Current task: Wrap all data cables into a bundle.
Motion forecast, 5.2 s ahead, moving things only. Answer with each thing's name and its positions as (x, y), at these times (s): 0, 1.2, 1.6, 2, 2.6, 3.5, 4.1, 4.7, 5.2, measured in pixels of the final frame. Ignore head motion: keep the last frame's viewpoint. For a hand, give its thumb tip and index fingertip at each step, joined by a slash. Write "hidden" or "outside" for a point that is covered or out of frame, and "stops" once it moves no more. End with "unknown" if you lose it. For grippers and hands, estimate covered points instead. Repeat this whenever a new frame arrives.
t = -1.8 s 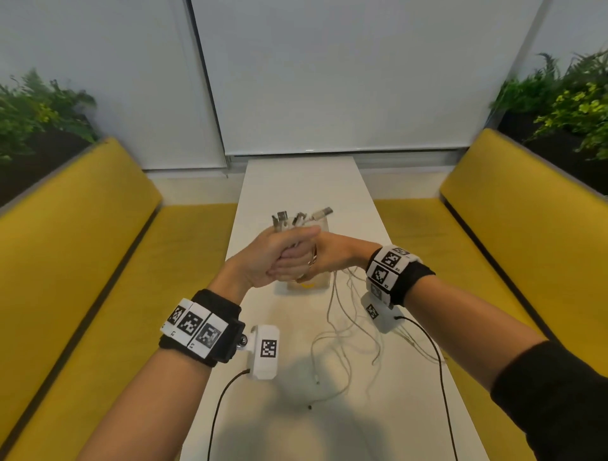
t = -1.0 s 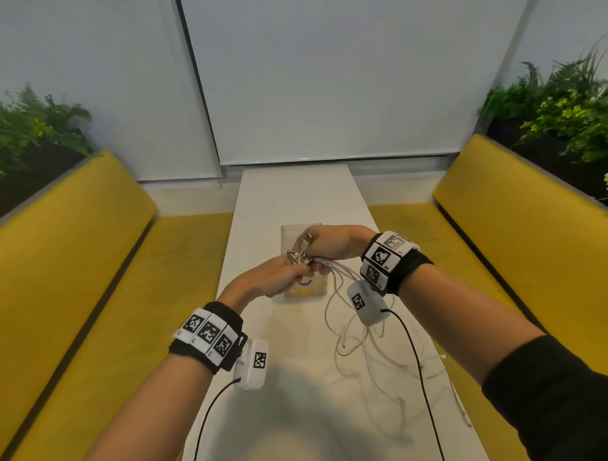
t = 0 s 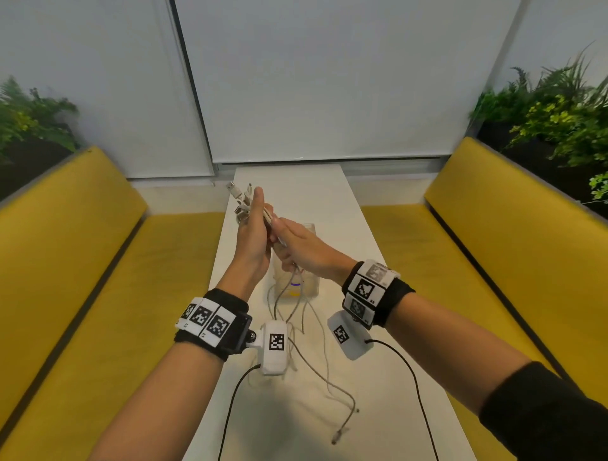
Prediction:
bundle of white data cables: (261, 221) (303, 267) (304, 250) (275, 231) (267, 206) (305, 260) (289, 242) (271, 228) (264, 217)
left hand: (259, 190)/(268, 218) (320, 269)/(322, 298) (304, 240)/(302, 277) (282, 198)/(294, 218) (276, 169)/(277, 201) (325, 273)/(293, 282) (298, 229)/(295, 259) (285, 206)/(295, 223) (277, 203)/(287, 214)
right hand: (274, 219)/(276, 242) (311, 270)/(308, 282) (305, 235)/(302, 251) (284, 228)/(285, 244) (268, 247)/(302, 261) (310, 263)/(317, 268) (297, 241)/(296, 254) (292, 224)/(282, 225) (291, 237)/(302, 228)

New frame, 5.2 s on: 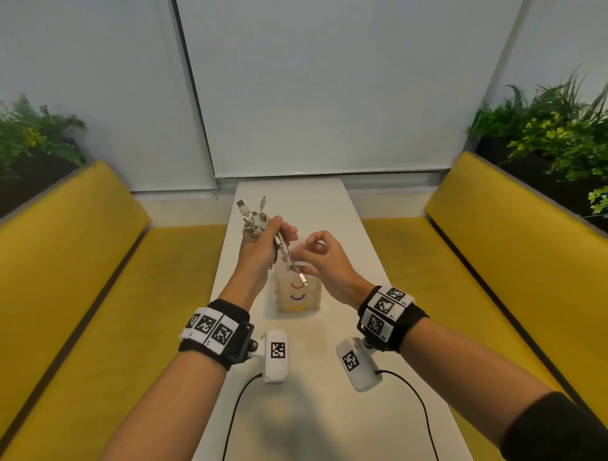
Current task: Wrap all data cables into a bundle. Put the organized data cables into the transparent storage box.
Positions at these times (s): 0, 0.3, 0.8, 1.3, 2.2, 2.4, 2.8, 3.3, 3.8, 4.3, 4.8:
bundle of white data cables: (266, 233) (269, 234) (277, 245) (272, 244) (281, 239) (286, 239) (297, 231) (282, 259) (267, 284) (260, 292) (292, 307)
left hand: (279, 219)/(289, 229) (284, 211)/(289, 229) (292, 222)/(276, 243) (281, 225)/(275, 248) (292, 224)/(291, 232) (294, 224)/(292, 231) (295, 230)/(298, 232) (268, 247)/(279, 252) (254, 271)/(263, 283) (247, 279)/(255, 291) (285, 288)/(294, 303)
right hand: (293, 252)/(304, 243) (291, 252)/(285, 234) (279, 281)/(274, 252) (279, 273)/(275, 254) (294, 241)/(291, 235) (296, 242)/(298, 230) (308, 240)/(313, 228) (310, 256)/(292, 266) (306, 296)/(302, 296) (294, 286)/(296, 291) (300, 317)/(301, 315)

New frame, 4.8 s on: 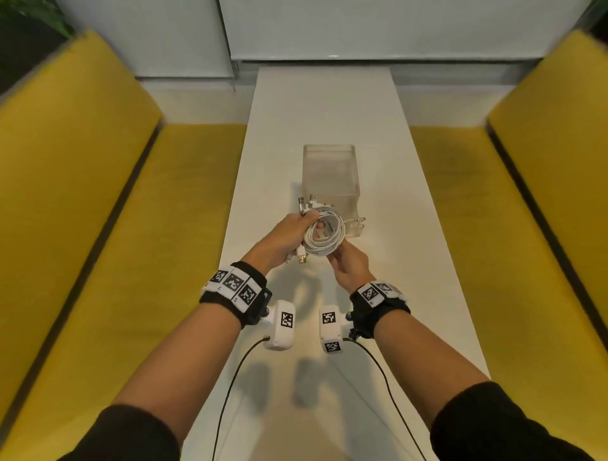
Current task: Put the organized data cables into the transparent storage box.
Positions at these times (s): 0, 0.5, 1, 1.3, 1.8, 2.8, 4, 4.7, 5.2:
bundle of white data cables: (323, 231) (338, 221) (343, 222) (341, 218) (341, 219) (343, 215) (324, 207) (330, 210) (316, 210)
transparent storage box drawer: (342, 229) (343, 222) (344, 223) (345, 222) (344, 222) (345, 219) stops
left hand: (316, 209)/(326, 226) (326, 207)/(332, 217) (338, 202)/(330, 212) (333, 203)/(320, 196) (327, 223)/(340, 197) (347, 210)/(332, 214) (345, 224)/(353, 208) (338, 222)/(352, 198) (345, 214)/(345, 214)
right hand: (330, 240)/(331, 238) (335, 248)/(332, 246) (335, 247)/(334, 245) (334, 244)/(331, 243) (332, 244)/(331, 244) (333, 245)/(333, 242) (337, 242)/(338, 241) (340, 245)/(342, 244) (344, 246)/(343, 245)

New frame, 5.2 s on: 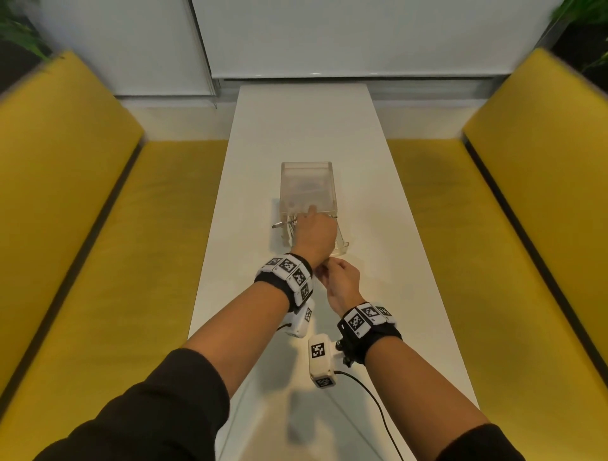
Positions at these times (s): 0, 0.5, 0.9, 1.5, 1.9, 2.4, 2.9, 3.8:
bundle of white data cables: (295, 227) (310, 232) (312, 233) (309, 228) (310, 225) (315, 225) (309, 226) (308, 222)
left hand: (323, 230)/(324, 230) (282, 233)/(285, 235) (288, 243)/(295, 232) (330, 239)/(323, 212) (340, 232)/(329, 219) (333, 239)/(326, 230) (311, 273)/(313, 245) (323, 250)/(326, 240)
right hand: (322, 263)/(321, 263) (319, 257)/(318, 258) (318, 257)/(318, 259) (315, 263)/(312, 260) (318, 264)/(313, 258) (313, 271)/(309, 261) (315, 254)/(312, 253) (318, 260)/(313, 256)

